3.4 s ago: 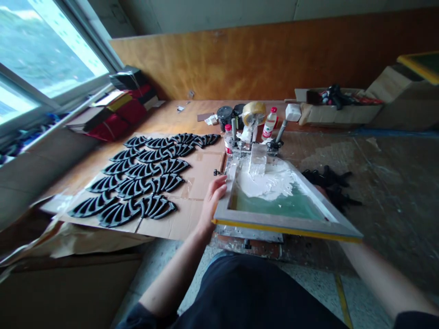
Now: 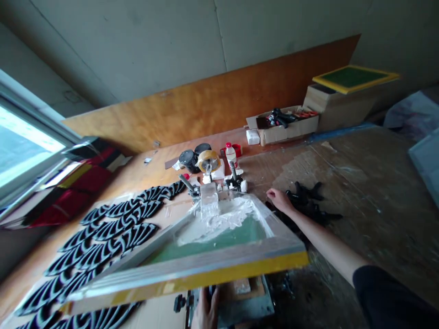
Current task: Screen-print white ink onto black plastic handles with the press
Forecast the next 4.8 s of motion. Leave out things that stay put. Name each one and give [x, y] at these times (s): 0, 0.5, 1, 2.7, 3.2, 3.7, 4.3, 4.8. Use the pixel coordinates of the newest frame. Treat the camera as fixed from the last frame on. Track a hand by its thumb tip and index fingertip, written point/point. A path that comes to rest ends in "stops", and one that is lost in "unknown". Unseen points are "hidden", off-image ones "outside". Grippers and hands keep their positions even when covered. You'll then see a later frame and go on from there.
black plastic handle: hidden hidden [209, 298] [207, 311] [250, 272] hidden hidden hidden
black plastic handle: hidden hidden hidden hidden hidden hidden [286, 220] [224, 263]
white wiping cloth: hidden [244, 180] hidden [230, 294] hidden hidden hidden hidden
right hand: [269, 195]/[266, 196] [244, 182]/[246, 184] [269, 214]/[266, 213] [232, 290]/[230, 290] unknown

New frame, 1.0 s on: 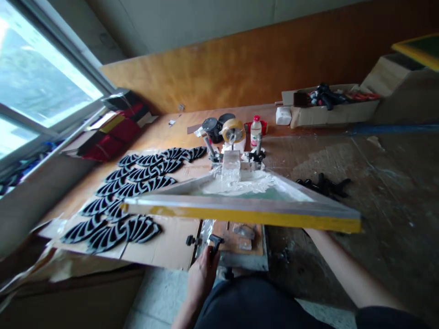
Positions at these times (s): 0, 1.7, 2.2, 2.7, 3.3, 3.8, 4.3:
screen printing frame with yellow tape: [240, 195] [240, 195] [240, 195] [240, 195] [240, 195] [240, 195] [211, 245]
black plastic handle: [215, 244] [211, 253] [255, 236] hidden hidden hidden hidden
black plastic handle: hidden hidden hidden hidden [299, 206] [230, 225] hidden
left hand: [215, 252]/[215, 251] [212, 264]/[210, 264] [255, 248]/[254, 244] [278, 243]/[279, 235] [231, 243]/[234, 236] [190, 211]/[195, 204] [177, 221]/[196, 219]
right hand: [286, 195]/[282, 194] [238, 244]/[235, 243] unknown

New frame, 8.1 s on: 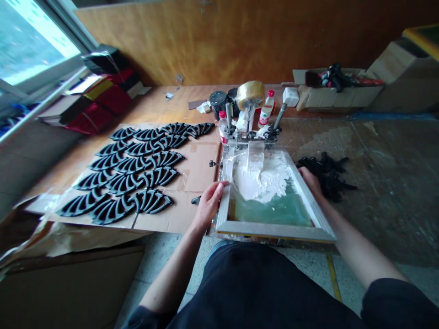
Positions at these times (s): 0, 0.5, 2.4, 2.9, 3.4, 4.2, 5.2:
screen printing frame with yellow tape: [268, 194] [260, 193] [293, 142] [293, 142] [265, 194] [259, 191] [290, 137]
ink-covered squeegee: [256, 155] [250, 179] [253, 127] [253, 127] [253, 127] [257, 190] [251, 125]
black plastic handle: hidden hidden [291, 180] [252, 189] hidden hidden [250, 192]
left hand: [223, 185]/[228, 184] [229, 198]/[227, 192] unknown

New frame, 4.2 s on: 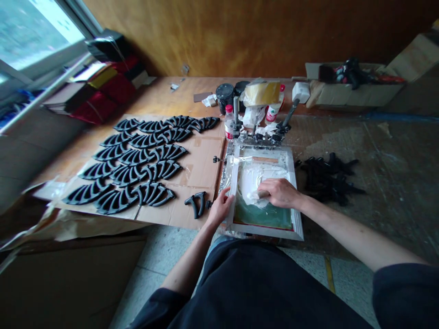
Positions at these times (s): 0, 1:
screen printing frame with yellow tape: [264, 190] [305, 136]
ink-covered squeegee: [263, 190] [263, 122]
left hand: [232, 196]/[230, 190] [220, 139]/[236, 142]
right hand: [265, 195]/[258, 197] [288, 165]/[287, 167]

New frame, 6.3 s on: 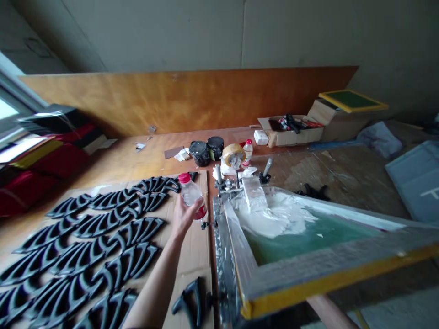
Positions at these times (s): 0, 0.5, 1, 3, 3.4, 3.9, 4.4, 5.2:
black plastic handle: hidden hidden hidden [254, 284] [249, 282] [244, 298] [247, 282] hidden
white wiping cloth: hidden [280, 264] [286, 261] [283, 264] [249, 261] [247, 282] [259, 291] [333, 252]
clear bottle with red cap: [192, 196] [256, 287] [282, 287] [214, 187] stops
left hand: [201, 199]/[191, 194] [248, 310]/[238, 286] [266, 305]/[259, 284] [245, 270]/[238, 272] [249, 303]/[249, 295] [245, 307]/[246, 301] [246, 307]/[246, 300] [263, 269]/[262, 261]

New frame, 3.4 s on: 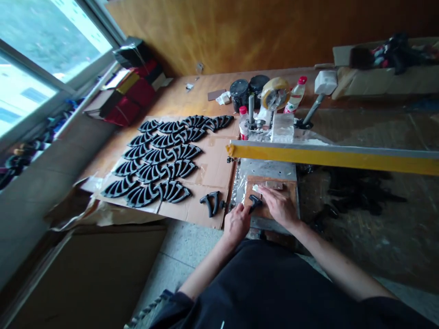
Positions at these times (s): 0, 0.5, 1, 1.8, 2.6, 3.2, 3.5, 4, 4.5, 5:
black plastic handle: [215, 201] [215, 201] [215, 201] [215, 201] [215, 201] [215, 201] [215, 201] [215, 201] [215, 201] [206, 202]
black plastic handle: [207, 204] [207, 204] [207, 204] [207, 204] [205, 200] [248, 207] [248, 211] [250, 208] [287, 191] hidden
black plastic handle: [254, 203] [247, 210] [253, 203] hidden hidden hidden hidden hidden hidden hidden
white wiping cloth: [258, 188] [252, 202] [259, 209] [354, 213] [283, 192] [251, 207] [248, 202] [257, 212] [317, 207] [299, 202]
left hand: [250, 214]/[251, 211] [246, 215]/[248, 213] [246, 215]/[248, 213] [268, 197]/[269, 192] [220, 201]/[219, 199] [247, 216]/[248, 216] [247, 216]/[248, 214] [248, 216]/[248, 216] [288, 202]/[287, 193] [211, 204]/[207, 205]
right hand: [265, 196]/[255, 189] [259, 210]/[247, 204] [266, 214]/[256, 212] [362, 214]/[362, 207] [284, 193]/[283, 189] [261, 215]/[248, 210] [259, 212]/[246, 206] [266, 219]/[254, 217] [326, 206]/[319, 198] [305, 201]/[303, 195]

